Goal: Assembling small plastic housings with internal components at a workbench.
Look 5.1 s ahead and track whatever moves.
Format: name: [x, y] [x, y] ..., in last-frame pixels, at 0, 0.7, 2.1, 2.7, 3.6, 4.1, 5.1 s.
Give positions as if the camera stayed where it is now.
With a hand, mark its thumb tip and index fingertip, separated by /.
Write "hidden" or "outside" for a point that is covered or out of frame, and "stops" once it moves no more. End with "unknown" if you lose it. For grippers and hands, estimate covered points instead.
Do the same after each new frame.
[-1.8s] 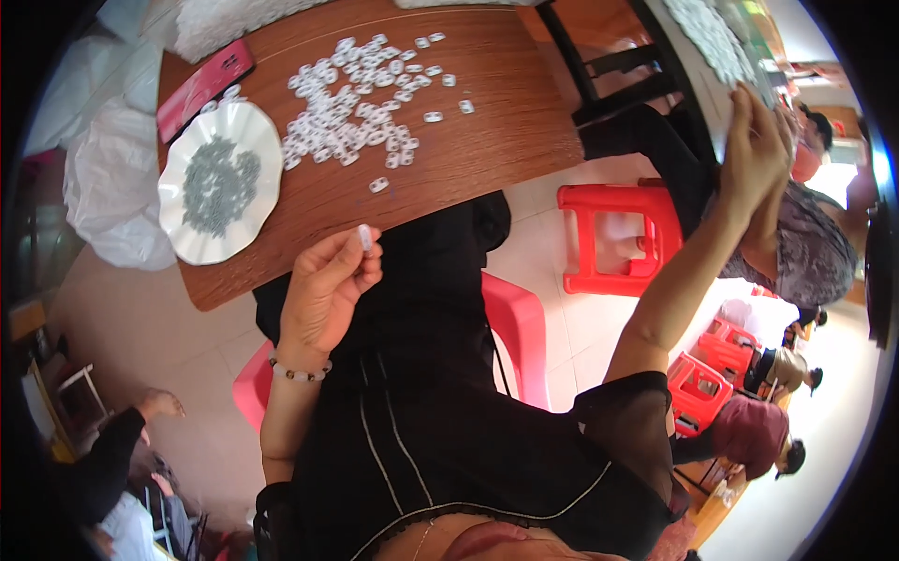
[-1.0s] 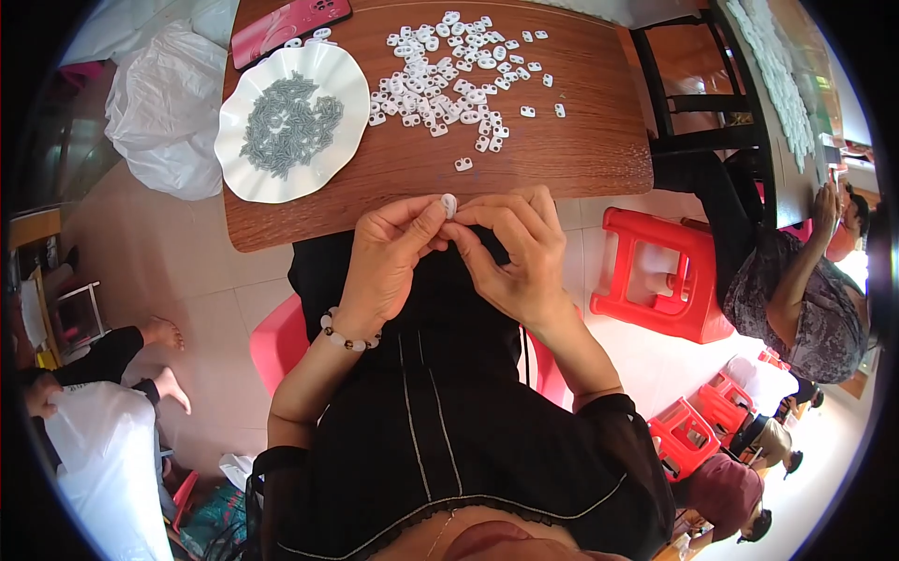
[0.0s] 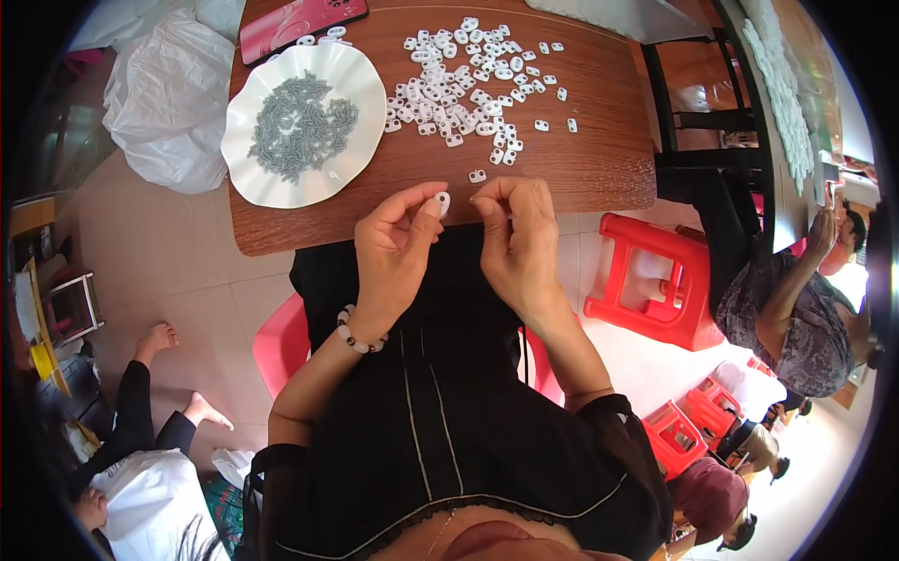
white oval plastic housing: [441, 203] [449, 241] [421, 227] [434, 245] [439, 250] [438, 228] [439, 225]
small white two-hole plastic insert: [478, 175] [478, 175] [462, 189] [464, 219] [459, 227] [465, 216] [463, 226]
tiny metal spring: hidden hidden [438, 205] [455, 222] [453, 228] [452, 218] [453, 227]
left hand: [441, 205]/[446, 187] [443, 220]/[454, 224] [426, 207]/[433, 211] [443, 219]/[446, 222] [450, 230]/[449, 232] [438, 217]/[451, 208] [423, 218]/[441, 207]
right hand: [483, 201]/[489, 200] [468, 229]/[472, 221] [471, 191]/[471, 185] [474, 224]/[479, 209] [471, 230]/[473, 219] [472, 221]/[476, 209] [472, 230]/[477, 219]

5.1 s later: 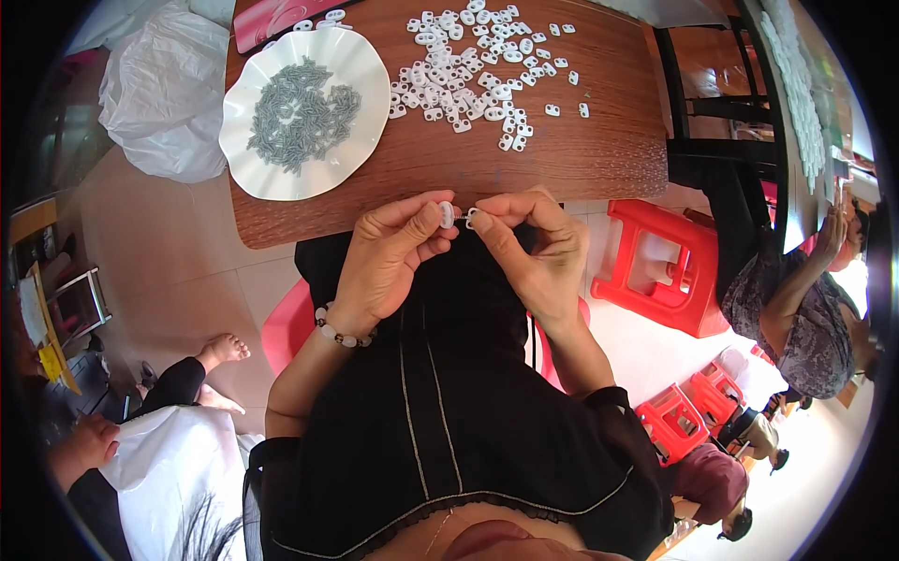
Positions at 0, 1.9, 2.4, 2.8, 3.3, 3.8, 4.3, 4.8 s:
white oval plastic housing: [447, 215] [458, 225] [461, 235] [468, 242] [470, 249] [476, 254] [483, 255] [490, 233]
small white two-hole plastic insert: [472, 217] [471, 228] [471, 243] [476, 249] [477, 255] hidden hidden hidden
left hand: [430, 208]/[448, 195] [442, 218]/[460, 212] [445, 225]/[462, 229] [454, 228]/[470, 238] [459, 246]/[475, 249] [464, 248]/[478, 246] [469, 250]/[487, 243] [476, 226]/[489, 248]
right hand: [481, 220]/[486, 209] [469, 240]/[476, 216] [461, 260]/[448, 210] [464, 263]/[452, 219] [461, 271]/[459, 226] [460, 273]/[457, 227] [463, 267]/[465, 228] [480, 249]/[463, 202]

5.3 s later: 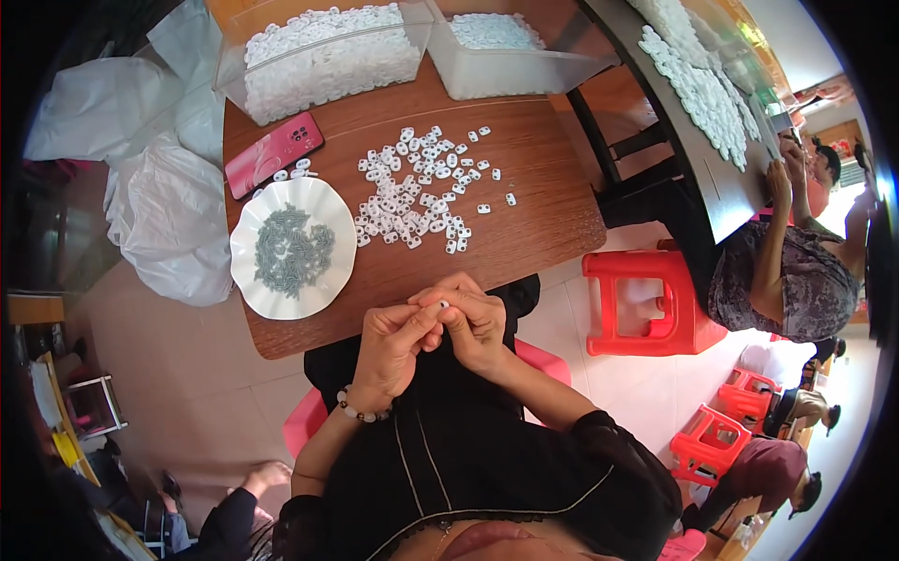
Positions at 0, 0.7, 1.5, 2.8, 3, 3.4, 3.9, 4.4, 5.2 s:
white oval plastic housing: [442, 304] [438, 285] [438, 289] [425, 262] [418, 276] [418, 285] [418, 282] [526, 11] hidden
left hand: [431, 306]/[446, 317] [424, 287]/[443, 294] [430, 292]/[444, 295] [391, 270]/[404, 267] [400, 280]/[410, 273] [407, 288]/[414, 280] [405, 282]/[416, 278] [400, 277]/[403, 283] unknown
right hand: [442, 312]/[424, 297] [459, 283]/[423, 264] [451, 283]/[421, 278] [436, 259]/[419, 238] [433, 274]/[414, 247] [431, 279]/[410, 253] [426, 277]/[412, 262] [524, 16]/[519, 7] [457, 166]/[453, 156]

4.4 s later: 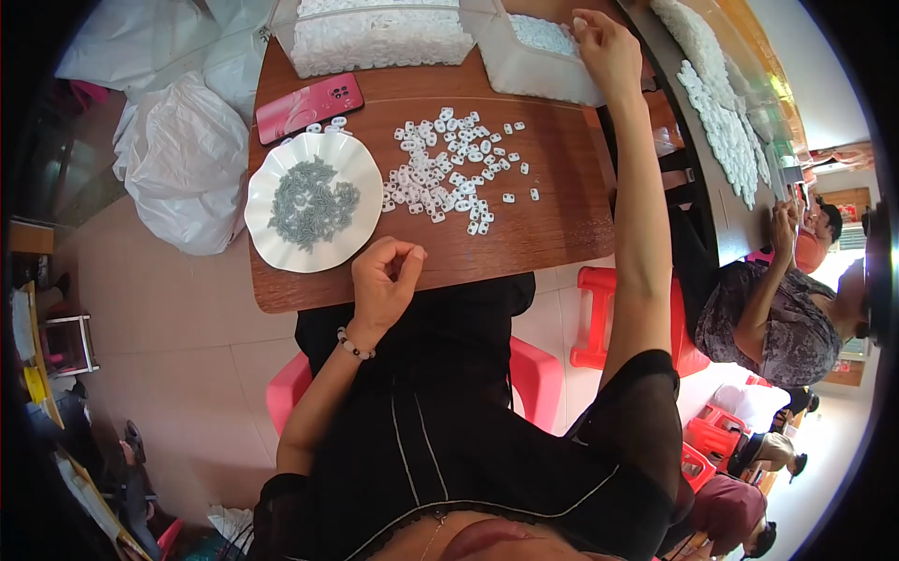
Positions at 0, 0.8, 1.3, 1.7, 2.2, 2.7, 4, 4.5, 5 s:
white oval plastic housing: hidden hidden [469, 170] [445, 281] [416, 272] [415, 272] [339, 251] [300, 221] [316, 212]
right hand: [577, 28]/[572, 18] [486, 155]/[484, 145] [476, 176]/[482, 168] [452, 279]/[452, 268] [480, 157]/[478, 146] [480, 145]/[481, 142] [452, 208]/[446, 201] [426, 209]/[423, 201] [421, 211]/[419, 204]

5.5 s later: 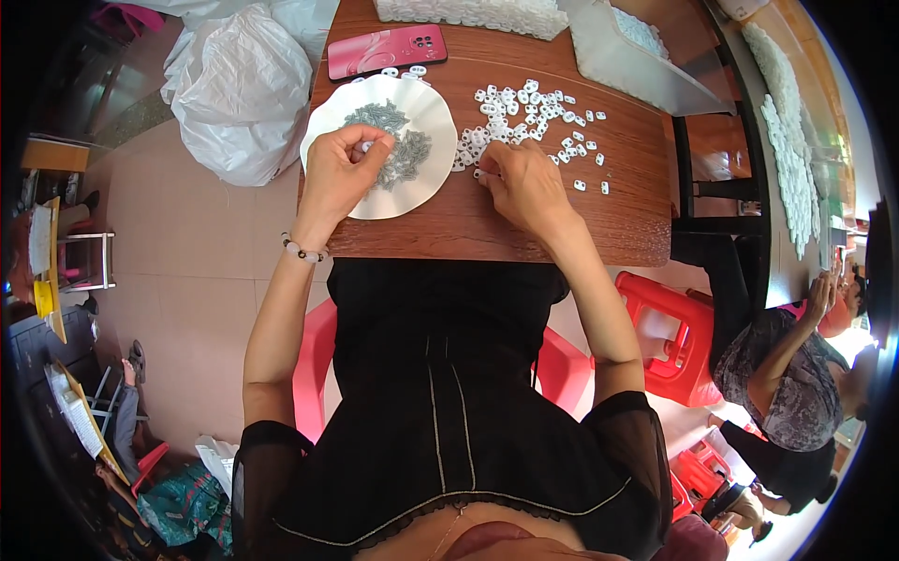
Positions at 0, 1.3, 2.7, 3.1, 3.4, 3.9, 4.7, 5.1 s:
white oval plastic housing: [365, 146] [422, 203] [436, 213] [436, 216] [432, 218] [454, 218] [468, 234] [471, 234]
small white two-hole plastic insert: hidden [474, 202] [479, 216] [477, 220] [475, 219] [496, 222] [495, 246] [494, 243]
tiny metal spring: hidden [461, 203] [473, 216] [472, 219] [470, 219] [485, 223] [484, 244] [485, 241]
left hand: [391, 143]/[388, 147] [450, 200]/[450, 206] [468, 212]/[465, 217] [465, 215]/[464, 220] [463, 213]/[463, 219] [451, 214]/[465, 204] [455, 231]/[470, 228] [459, 234]/[471, 226]
right hand: [490, 176]/[494, 167] [477, 209]/[481, 181] [485, 222]/[488, 207] [483, 222]/[485, 210] [484, 221]/[483, 210] [503, 224]/[502, 213] [501, 247]/[503, 244] [500, 243]/[503, 242]

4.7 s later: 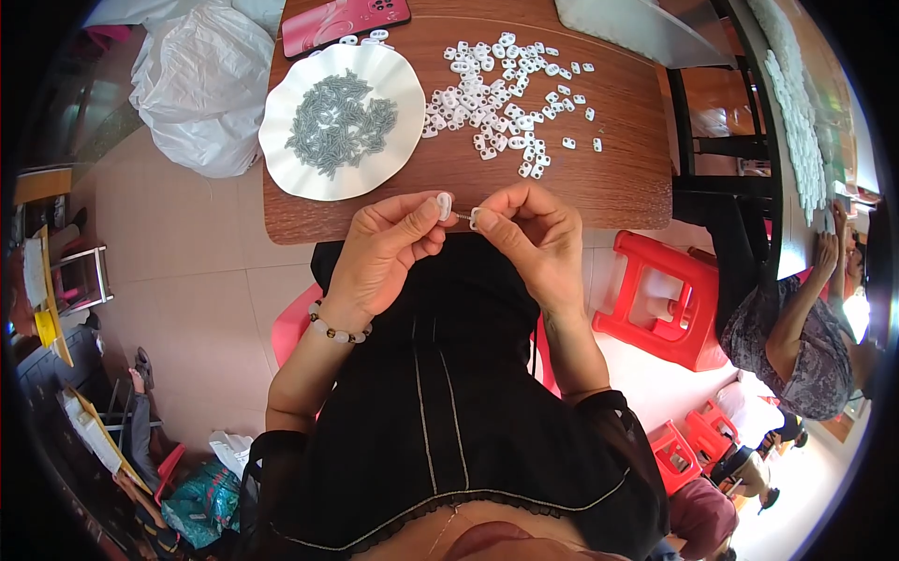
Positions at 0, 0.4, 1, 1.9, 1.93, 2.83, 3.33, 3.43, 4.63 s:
white oval plastic housing: [444, 206] [447, 206] [447, 204] [452, 218] [455, 219] [472, 238] [473, 241] [473, 243] [481, 272]
small white two-hole plastic insert: [475, 217] [473, 214] [472, 212] [468, 218] [470, 220] [483, 244] [482, 247] [482, 249] hidden
left hand: [428, 204]/[447, 198] [432, 207]/[447, 197] [434, 206]/[447, 196] [444, 221]/[454, 207] [444, 224]/[456, 210] [462, 235]/[466, 245] [465, 237]/[473, 244] [466, 238]/[474, 245] [470, 266]/[481, 273]
right hand: [481, 219]/[484, 215] [480, 214]/[483, 212] [479, 213]/[484, 211] [467, 224]/[473, 213] [467, 225]/[472, 211] [481, 262]/[454, 215] [477, 268]/[456, 214] [475, 273]/[455, 217] [467, 296]/[458, 245]

